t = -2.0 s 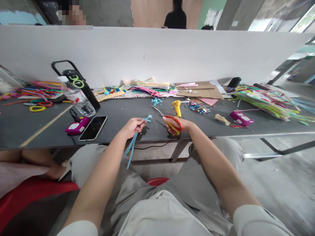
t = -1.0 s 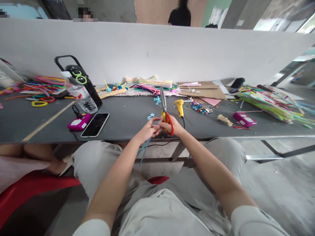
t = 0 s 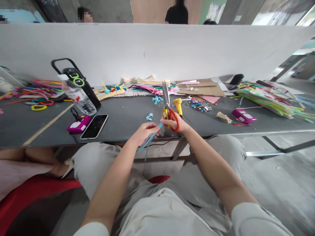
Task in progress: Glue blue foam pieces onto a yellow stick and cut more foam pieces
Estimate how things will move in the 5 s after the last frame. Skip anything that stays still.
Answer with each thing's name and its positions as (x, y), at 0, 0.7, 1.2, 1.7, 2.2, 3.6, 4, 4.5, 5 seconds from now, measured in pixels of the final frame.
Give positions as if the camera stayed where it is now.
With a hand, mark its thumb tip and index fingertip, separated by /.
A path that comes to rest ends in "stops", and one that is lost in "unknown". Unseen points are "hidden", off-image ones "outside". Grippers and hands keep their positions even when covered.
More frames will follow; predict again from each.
red and yellow scissors: (168, 109) (167, 110) (166, 110) (171, 108) (169, 109) (166, 111) (167, 113) (162, 123) (161, 123)
bunch of long light blue strips: (148, 141) (150, 148) (149, 146) (148, 143) (148, 143) (147, 145) (136, 138) stops
left hand: (161, 128)/(159, 130) (164, 129)/(162, 131) (163, 126)/(165, 130) (163, 126)/(161, 131) (161, 124)/(160, 129) (162, 127)/(161, 132) (146, 115)/(145, 121) (143, 113)/(142, 119) (146, 115)/(146, 120)
right hand: (161, 122)/(165, 119) (161, 124)/(165, 120) (160, 124)/(164, 120) (162, 118)/(167, 118) (160, 121)/(167, 119) (159, 123)/(164, 120) (163, 119)/(170, 122) (159, 130)/(169, 130) (159, 130)/(168, 130)

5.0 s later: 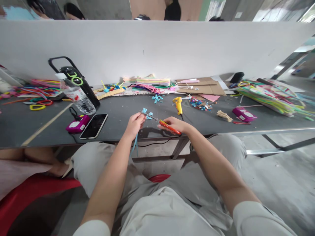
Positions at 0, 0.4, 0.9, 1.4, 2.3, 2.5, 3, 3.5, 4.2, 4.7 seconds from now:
red and yellow scissors: (161, 122) (161, 122) (160, 120) (160, 121) (161, 120) (160, 120) (166, 113) (162, 111) (164, 110) (164, 109)
bunch of long light blue strips: (135, 138) (135, 139) (136, 139) (134, 137) (133, 136) (133, 136) (136, 140) (144, 144) stops
left hand: (146, 114)/(145, 120) (146, 116)/(145, 120) (146, 120)/(145, 119) (146, 121)/(145, 118) (146, 121)/(143, 118) (146, 120)/(145, 119) (151, 120)/(151, 123) (160, 124)/(159, 130) stops
right hand: (158, 129)/(168, 129) (158, 129)/(169, 130) (156, 126)/(166, 126) (158, 127)/(166, 126) (158, 125)/(166, 126) (157, 125)/(168, 127) (160, 120)/(169, 125) (156, 124)/(162, 122) (158, 122)/(162, 119) (158, 120)/(163, 118)

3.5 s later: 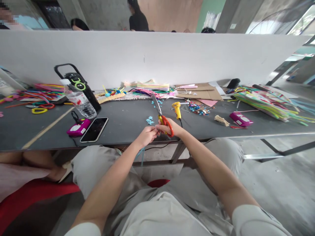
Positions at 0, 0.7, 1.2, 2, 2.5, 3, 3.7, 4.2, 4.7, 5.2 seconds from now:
red and yellow scissors: (161, 115) (163, 114) (164, 114) (163, 125) (159, 126) (157, 125) (157, 125) (157, 124) (158, 123) (162, 117)
bunch of long light blue strips: (143, 147) (145, 145) (145, 146) (135, 137) (137, 140) (136, 140) (136, 140) (136, 138) (135, 140) (147, 144)
left hand: (160, 128)/(159, 134) (159, 129)/(158, 134) (159, 128)/(157, 134) (143, 116)/(141, 122) (147, 118)/(145, 124) (145, 124)/(143, 124) (146, 125)/(142, 123) (145, 124)/(142, 122) (145, 124)/(143, 124) (160, 130)/(159, 133)
right hand: (155, 128)/(161, 126) (157, 126)/(162, 123) (157, 124)/(163, 122) (160, 132)/(169, 131) (156, 132)/(166, 131) (152, 131)/(164, 132) (151, 130)/(162, 130) (151, 129)/(162, 131) (154, 127)/(164, 130) (155, 126)/(163, 128)

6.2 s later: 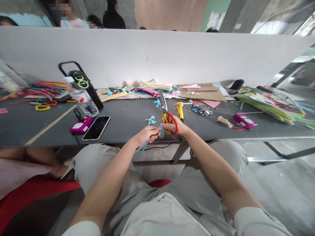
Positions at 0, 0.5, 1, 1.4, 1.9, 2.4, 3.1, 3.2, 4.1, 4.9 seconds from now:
red and yellow scissors: (166, 113) (167, 113) (168, 111) (168, 111) (165, 120) (162, 124) (160, 126) (159, 125) hidden (167, 113)
bunch of long light blue strips: (146, 142) (146, 142) (147, 141) (147, 140) (137, 131) (139, 134) (139, 139) (137, 138) (136, 138) (149, 143)
left hand: (161, 129)/(158, 136) (160, 126)/(157, 132) (159, 126)/(158, 131) (160, 126)/(158, 131) (142, 113)/(141, 118) (147, 116)/(146, 122) (148, 124)/(146, 125) (148, 125)/(146, 125) (147, 124)/(144, 123) (162, 130)/(159, 119)
right hand: (160, 127)/(165, 124) (160, 126)/(164, 124) (159, 125)/(164, 122) (159, 124)/(165, 121) (163, 128)/(172, 128) (159, 132)/(169, 131) (156, 131)/(168, 134) (154, 130)/(167, 133) unknown

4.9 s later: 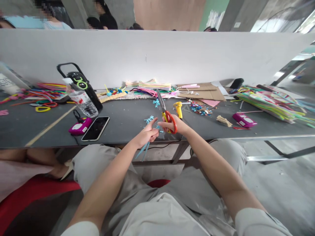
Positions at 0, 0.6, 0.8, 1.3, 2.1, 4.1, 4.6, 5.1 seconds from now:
red and yellow scissors: (165, 113) (164, 113) (163, 113) (163, 123) (161, 126) hidden (161, 124) (164, 117)
bunch of long light blue strips: (147, 144) (147, 143) (146, 143) (136, 131) (138, 136) (138, 138) (137, 137) (140, 140)
left hand: (160, 130)/(158, 119) (161, 127)/(160, 130) (160, 127)/(158, 133) (140, 113)/(139, 120) (145, 117)/(145, 123) (148, 124)/(147, 124) (148, 124)/(147, 124) (153, 124)/(153, 127)
right hand: (158, 125)/(165, 126) (157, 125)/(162, 124) (156, 125)/(162, 123) (161, 131)/(169, 130) (159, 134)/(166, 133) unknown

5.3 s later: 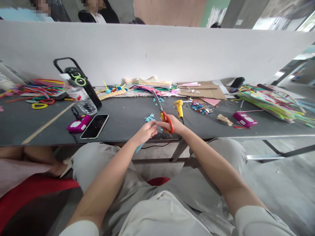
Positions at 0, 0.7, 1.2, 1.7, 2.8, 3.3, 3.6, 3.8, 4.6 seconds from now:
red and yellow scissors: (163, 113) (166, 111) (166, 110) (163, 123) (160, 124) (159, 122) (159, 122) (159, 122) (165, 113)
bunch of long light blue strips: (141, 144) (147, 138) (147, 134) (135, 124) (139, 132) (137, 133) (136, 134) (136, 133) (141, 136)
left hand: (159, 125)/(160, 126) (161, 126)/(160, 131) (155, 121)/(155, 126) (139, 111)/(140, 115) (146, 118)/(145, 120) (146, 120)/(145, 121) (146, 121)/(145, 121) (145, 120)/(144, 120) (153, 121)/(153, 118)
right hand: (156, 124)/(164, 125) (159, 124)/(164, 122) (159, 122)/(165, 121) (161, 129)/(171, 130) (156, 129)/(168, 130) (154, 126)/(166, 129) (155, 127)/(166, 130) (154, 127)/(166, 130) (158, 122)/(166, 125)

